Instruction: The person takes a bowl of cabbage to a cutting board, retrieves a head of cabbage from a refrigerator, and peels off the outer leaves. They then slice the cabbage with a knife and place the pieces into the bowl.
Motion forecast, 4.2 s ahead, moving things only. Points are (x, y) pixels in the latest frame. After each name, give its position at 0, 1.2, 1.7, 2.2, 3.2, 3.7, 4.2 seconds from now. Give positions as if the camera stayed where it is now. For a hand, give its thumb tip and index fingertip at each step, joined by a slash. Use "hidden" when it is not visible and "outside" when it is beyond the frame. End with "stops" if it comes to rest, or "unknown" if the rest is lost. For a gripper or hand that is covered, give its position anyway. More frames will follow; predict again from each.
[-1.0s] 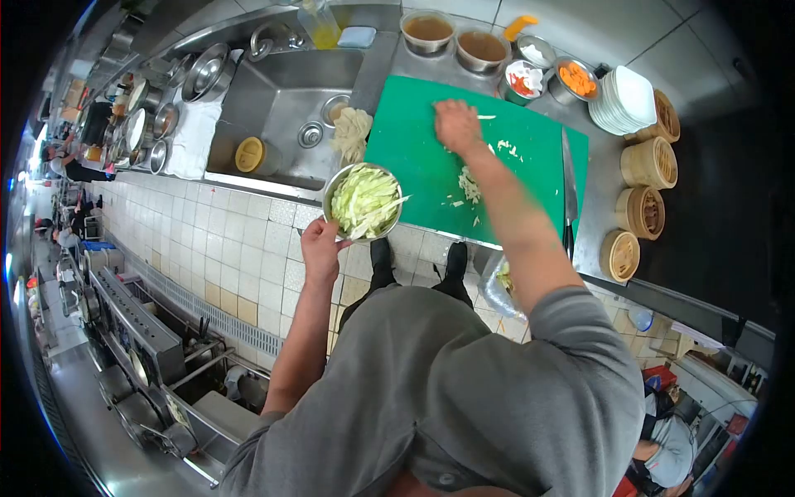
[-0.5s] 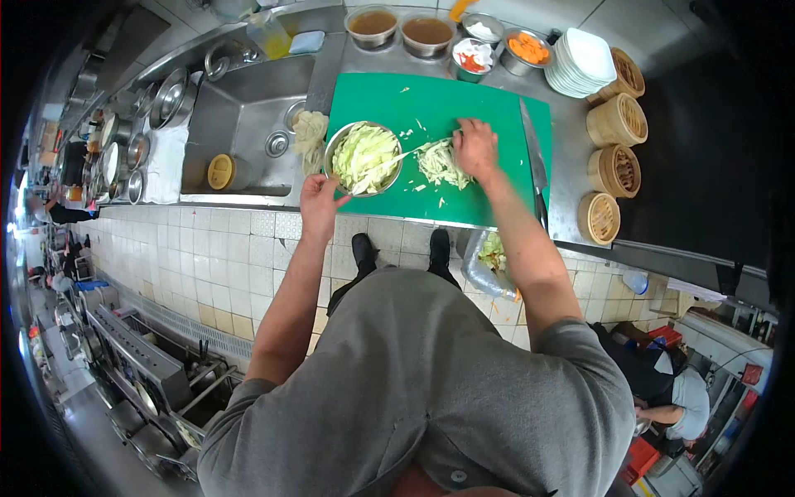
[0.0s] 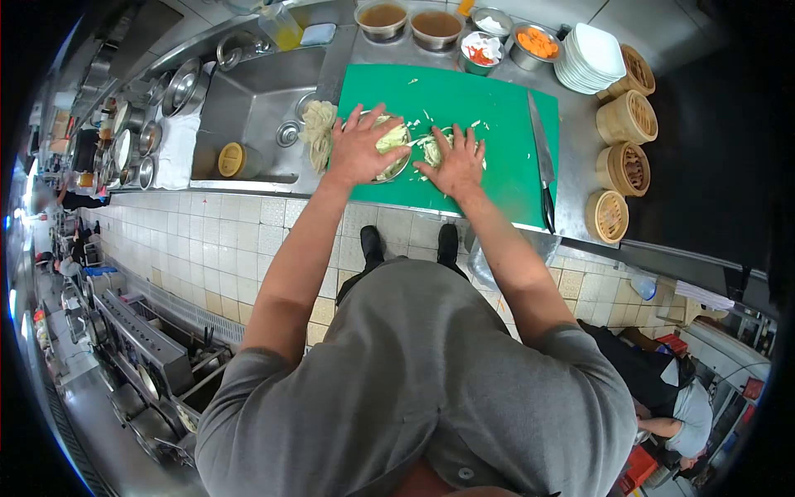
handful of shredded cabbage: (442, 150) (412, 121) (352, 166) hidden hidden hidden hidden
small cabbage scraps: hidden hidden (465, 155) (465, 155) (442, 141) (445, 145) (431, 173)
left hand: (399, 142)/(395, 113) (316, 133)/(340, 123) (313, 139)/(337, 128) (337, 128)/(350, 121) (393, 155)/(397, 151) (320, 148)/(321, 145) (342, 165)/(340, 172)
right hand: (421, 158)/(437, 124) (401, 121)/(405, 110) (352, 165)/(350, 152) (352, 137)/(342, 133) (433, 130)/(462, 102) (398, 98)/(401, 80) (435, 188)/(432, 156)

